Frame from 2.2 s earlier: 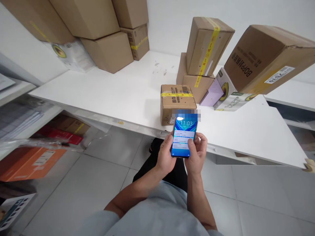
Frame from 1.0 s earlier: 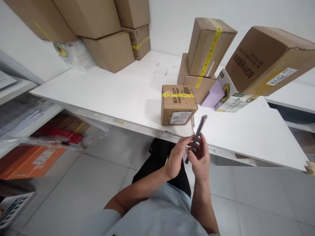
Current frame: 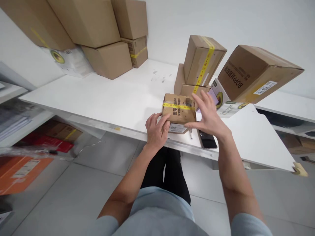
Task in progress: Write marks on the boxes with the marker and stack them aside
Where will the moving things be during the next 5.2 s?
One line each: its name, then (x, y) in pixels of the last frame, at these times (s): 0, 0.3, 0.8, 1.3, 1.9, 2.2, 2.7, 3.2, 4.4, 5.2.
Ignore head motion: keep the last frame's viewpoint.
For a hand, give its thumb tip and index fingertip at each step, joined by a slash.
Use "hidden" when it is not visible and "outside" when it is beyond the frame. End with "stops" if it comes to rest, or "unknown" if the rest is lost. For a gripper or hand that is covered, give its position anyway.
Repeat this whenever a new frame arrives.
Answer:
small printed cardboard box with yellow tape: (179, 113) (176, 114) (180, 118) (284, 143) (253, 114) (247, 112) (242, 110) stops
medium cardboard box with yellow tape: (203, 60) (203, 60) (203, 60) (203, 60) (203, 60) (203, 60) (197, 52) (171, 68) (167, 121) (165, 122)
left hand: (168, 122)/(169, 114) (166, 126)/(168, 118) (162, 131)/(161, 119) (157, 131)/(157, 122) (154, 128)/(155, 121) (171, 95)/(165, 78) (207, 62)/(200, 36) (162, 95)/(150, 68) (147, 125)/(140, 113) (145, 133)/(139, 120)
right hand: (183, 125)/(191, 95) (179, 130)/(175, 100) (185, 139)/(183, 101) (273, 150)/(304, 155) (233, 119)/(262, 116) (228, 117)/(255, 116) (235, 117)/(245, 117) (246, 123)/(251, 123) (191, 125)/(194, 122) (185, 135)/(189, 127)

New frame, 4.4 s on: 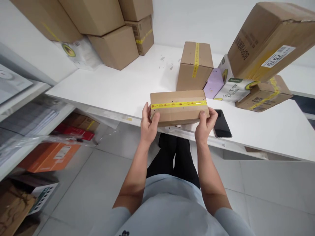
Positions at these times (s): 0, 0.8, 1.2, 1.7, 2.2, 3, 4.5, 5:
white marker with blue cap: (206, 110) (206, 110) (206, 110) (206, 110) (206, 110) (206, 110) (206, 110) (219, 109)
left hand: (158, 113)/(150, 101) (156, 121)/(149, 108) (146, 113)/(149, 111) (152, 112)/(150, 110) (154, 122)/(148, 113) (144, 115)/(151, 109) (155, 121)/(154, 115) (172, 121)/(172, 117)
right hand: (204, 112)/(207, 109) (197, 123)/(202, 114) (208, 119)/(199, 118) (197, 115)/(198, 114) (200, 120)/(202, 115) (213, 124)/(201, 117) (210, 120)/(205, 118) (200, 116)/(200, 111)

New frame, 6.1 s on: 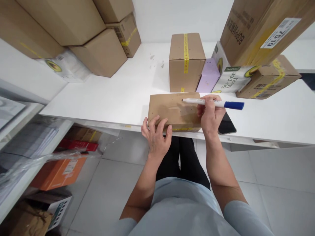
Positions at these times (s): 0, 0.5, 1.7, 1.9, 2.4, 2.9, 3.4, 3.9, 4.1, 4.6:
black smartphone: (226, 123) (226, 123) (226, 123) (226, 123) (226, 123) (220, 115) (230, 117) (206, 141) (188, 144) (193, 153)
white marker with blue cap: (213, 103) (213, 104) (213, 103) (221, 105) (205, 114) (203, 125) stops
left hand: (169, 127)/(167, 120) (169, 126)/(167, 121) (169, 126)/(167, 121) (169, 126)/(167, 120) (169, 124)/(167, 118) (169, 122)/(166, 116) (180, 142)/(181, 136) (182, 137)/(191, 130) (168, 136)/(181, 132) (172, 136)/(183, 134)
right hand: (211, 95)/(204, 102) (207, 97)/(202, 106) (208, 96)/(203, 105) (219, 95)/(212, 102) (205, 115)/(201, 108) (209, 120)/(223, 107) (219, 123)/(242, 112) (184, 147)/(210, 124) (186, 147)/(196, 127) (195, 139)/(197, 134)

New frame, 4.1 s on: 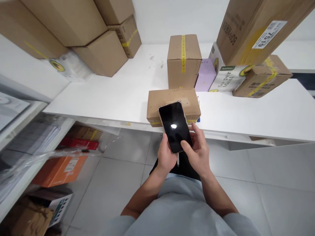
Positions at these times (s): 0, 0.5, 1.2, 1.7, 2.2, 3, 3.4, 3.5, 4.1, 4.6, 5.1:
black smartphone: (175, 127) (179, 133) (181, 131) (177, 131) (179, 131) (179, 130) (179, 130) (179, 129) (179, 129) (219, 120) (217, 112)
left hand: (165, 131)/(177, 128) (169, 132)/(179, 130) (170, 129)/(178, 130) (168, 130)/(177, 129) (170, 130)/(177, 131) (169, 129)/(177, 130) (169, 129)/(177, 130) (169, 129)/(177, 130) (169, 130)/(178, 128) (165, 134)/(168, 127) (147, 117)/(146, 114)
right hand: (181, 141)/(191, 123) (190, 134)/(192, 129) (189, 135)/(194, 128) (185, 138)/(188, 129) (187, 135)/(193, 127) (185, 135)/(192, 126) (185, 135)/(192, 128) (185, 135)/(192, 128) (179, 142)/(192, 123) (204, 131)/(226, 119) (211, 120)/(225, 110)

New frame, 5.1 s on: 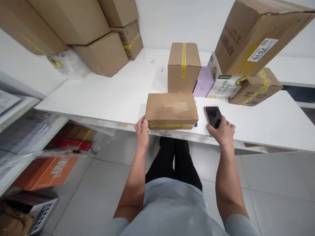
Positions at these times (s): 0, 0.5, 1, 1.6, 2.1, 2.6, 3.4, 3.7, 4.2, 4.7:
medium cardboard box with yellow tape: (172, 110) (170, 111) (157, 122) (213, 132) outside (294, 58) stops
long cardboard box with yellow tape: (184, 68) (184, 68) (184, 68) (184, 68) (184, 68) (184, 68) (180, 65) (172, 72) (159, 95) (159, 100)
left hand: (145, 119)/(144, 116) (145, 114)/(149, 116) (121, 117)/(133, 115) (133, 111)/(152, 111) (164, 123)/(164, 122) (170, 110)/(167, 104) (194, 71)/(188, 61) (181, 80)/(176, 68) (175, 121)/(164, 105) (129, 114)/(121, 105)
right hand: (208, 125)/(222, 116) (187, 132)/(195, 111) (177, 153)/(167, 149) (212, 153)/(233, 126) outside unknown

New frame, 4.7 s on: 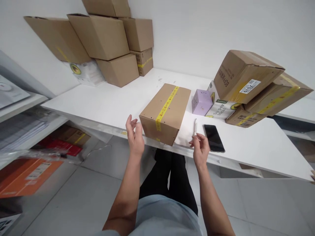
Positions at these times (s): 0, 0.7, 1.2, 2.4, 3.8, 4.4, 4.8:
long cardboard box with yellow tape: (166, 113) (164, 115) (166, 108) (169, 119) (175, 112) (172, 118) (173, 118)
white marker with blue cap: (195, 128) (195, 128) (195, 128) (195, 128) (195, 128) (195, 128) (208, 127)
left hand: (139, 122)/(132, 113) (147, 120)/(142, 107) (141, 125)/(133, 114) (123, 132)/(132, 133) (138, 125)/(141, 126) (132, 134)/(138, 144) (137, 138)/(143, 140)
right hand: (196, 137)/(196, 132) (169, 143)/(160, 140) (188, 138)/(188, 137) (203, 136)/(196, 141) (200, 135)/(201, 132) (201, 140)/(196, 141) (196, 134)/(196, 131)

